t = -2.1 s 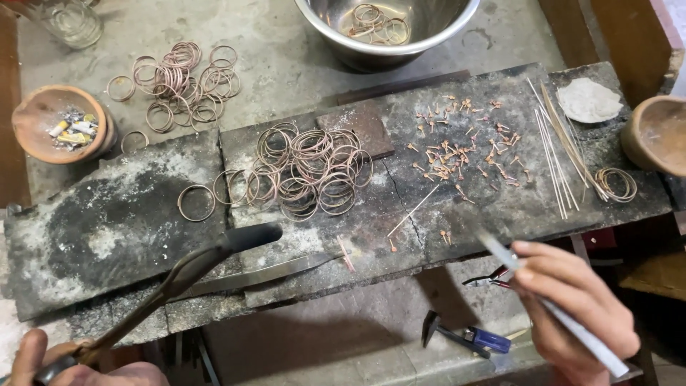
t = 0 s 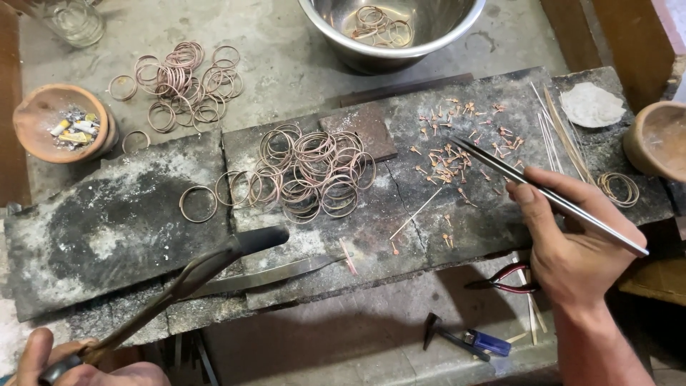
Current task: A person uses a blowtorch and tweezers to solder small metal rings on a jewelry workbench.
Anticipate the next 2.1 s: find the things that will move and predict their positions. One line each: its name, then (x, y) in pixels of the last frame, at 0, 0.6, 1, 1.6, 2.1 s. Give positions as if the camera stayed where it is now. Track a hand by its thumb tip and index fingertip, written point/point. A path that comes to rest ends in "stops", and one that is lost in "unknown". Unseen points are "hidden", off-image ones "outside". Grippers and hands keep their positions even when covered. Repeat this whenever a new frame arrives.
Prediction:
long metal tweezers: (547, 195) (521, 197) (557, 235) (573, 285) (557, 234)
small copper pin: (415, 150) (417, 150) (426, 179) (439, 219) (439, 219)
left hand: (72, 376)/(80, 354) (84, 373)/(78, 356) (89, 377)/(78, 359) (87, 371)/(86, 358) (90, 376)/(97, 360)
right hand: (525, 180)/(535, 168) (493, 188)/(503, 176) (520, 215)/(524, 210) (547, 265)/(552, 256) (529, 220)/(547, 207)

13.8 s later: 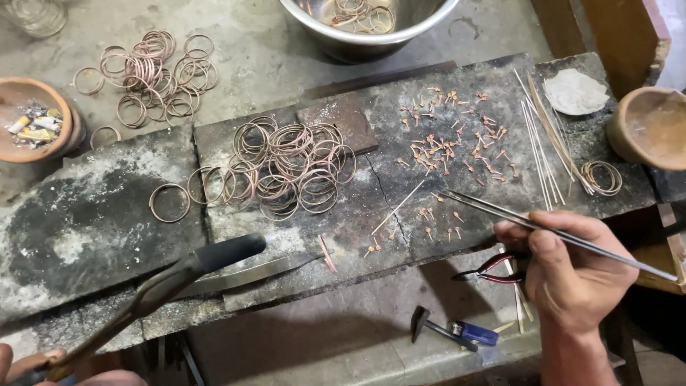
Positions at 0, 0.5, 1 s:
long metal tweezers: (557, 234) (542, 235) (510, 238)
right hand: (538, 233)/(541, 214) (532, 236)/(540, 220) (488, 229)/(498, 217)

